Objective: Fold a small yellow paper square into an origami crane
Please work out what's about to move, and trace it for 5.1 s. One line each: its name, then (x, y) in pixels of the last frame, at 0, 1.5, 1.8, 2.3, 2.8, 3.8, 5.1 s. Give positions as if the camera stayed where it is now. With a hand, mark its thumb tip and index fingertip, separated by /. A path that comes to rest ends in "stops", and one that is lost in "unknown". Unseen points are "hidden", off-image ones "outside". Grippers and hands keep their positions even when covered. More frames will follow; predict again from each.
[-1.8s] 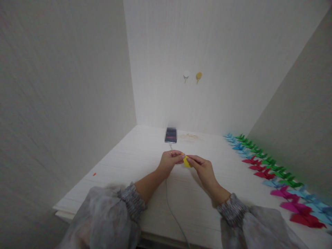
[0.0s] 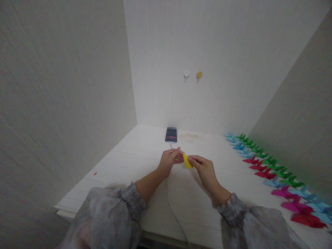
left hand: (181, 148)/(184, 155) (184, 154)/(183, 158) (181, 154)/(181, 157) (179, 153)/(180, 156) (183, 155)/(181, 159) (180, 148)/(187, 155) (186, 155)/(187, 151)
right hand: (190, 159)/(187, 158) (186, 160)/(182, 161) (187, 160)/(182, 163) (187, 160)/(186, 165) (185, 160)/(185, 168) (192, 160)/(187, 157) (193, 160)/(192, 160)

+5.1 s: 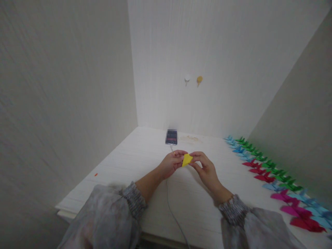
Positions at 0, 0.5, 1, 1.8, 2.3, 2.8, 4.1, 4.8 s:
yellow folded origami paper: (187, 160) (188, 161) (187, 164) (187, 167) (186, 163) (186, 167) (186, 163) (188, 166)
left hand: (185, 157)/(186, 154) (187, 162)/(187, 155) (188, 163)/(186, 158) (188, 162)/(187, 160) (187, 163)/(184, 155) (187, 163)/(181, 155) (185, 161)/(184, 156) (188, 166)/(187, 161)
right hand: (192, 162)/(191, 162) (190, 162)/(192, 153) (190, 161)/(189, 160) (192, 163)/(191, 161) (189, 161)/(187, 163) (189, 162)/(186, 164) (191, 159)/(188, 157) (190, 158)/(189, 159)

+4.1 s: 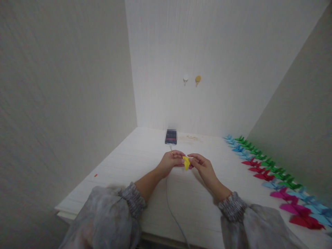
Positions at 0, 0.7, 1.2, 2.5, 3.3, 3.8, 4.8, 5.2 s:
yellow folded origami paper: (186, 163) (188, 166) (187, 164) (184, 170) (186, 166) (184, 166) (187, 166) (187, 166)
left hand: (185, 161)/(184, 156) (188, 166)/(187, 161) (187, 164)/(186, 159) (187, 161)/(187, 167) (187, 174)/(191, 166) (189, 165)/(188, 163) (185, 170)/(187, 163) (184, 170)/(186, 162)
right hand: (190, 159)/(188, 157) (190, 158)/(189, 159) (190, 163)/(191, 162) (189, 174)/(185, 178) (190, 169)/(192, 172) (188, 167)/(188, 164) (191, 162)/(186, 163) (193, 165)/(185, 161)

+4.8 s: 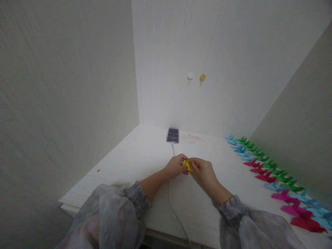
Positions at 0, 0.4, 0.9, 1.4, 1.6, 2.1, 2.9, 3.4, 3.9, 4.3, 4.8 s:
left hand: (187, 169)/(189, 162) (186, 169)/(187, 161) (189, 170)/(190, 163) (192, 160)/(192, 161) (193, 163)/(191, 161) (193, 166)/(192, 164) (190, 163)/(190, 159) (189, 164)/(187, 162) (192, 164)/(188, 163) stops

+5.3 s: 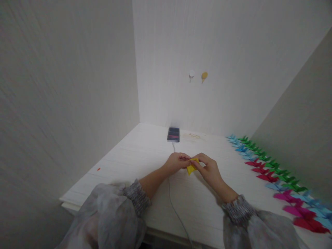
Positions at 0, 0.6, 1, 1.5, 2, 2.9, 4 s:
right hand: (193, 161)/(190, 162) (192, 162)/(190, 162) (193, 162)/(190, 163) (193, 164)/(188, 165) (193, 161)/(190, 159) (194, 158)/(192, 154) (195, 160)/(193, 164)

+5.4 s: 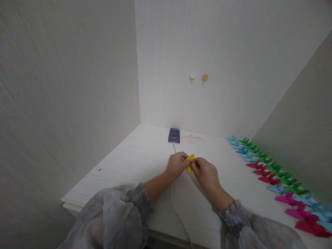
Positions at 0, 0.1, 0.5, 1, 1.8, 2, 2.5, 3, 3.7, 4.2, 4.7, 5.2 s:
yellow folded origami paper: (190, 163) (190, 162) (189, 160) (190, 160) (193, 158) (192, 161) (190, 166) (192, 167) (192, 169) stops
left hand: (191, 161)/(190, 160) (191, 161)/(190, 160) (190, 158)/(188, 157) (194, 160)/(191, 157) (193, 159)/(193, 156) (196, 165)/(193, 156) (196, 169)/(191, 158) (196, 168)/(192, 166) (197, 170)/(195, 168) stops
right hand: (194, 162)/(194, 164) (193, 162)/(194, 165) (195, 158)/(192, 161) (197, 160)/(195, 158) (196, 160)/(195, 160) (195, 161)/(195, 161) (194, 162)/(192, 162) (194, 162)/(192, 163) (197, 160)/(195, 161) (200, 156)/(196, 159) (193, 164)/(192, 164) (196, 160)/(198, 170)

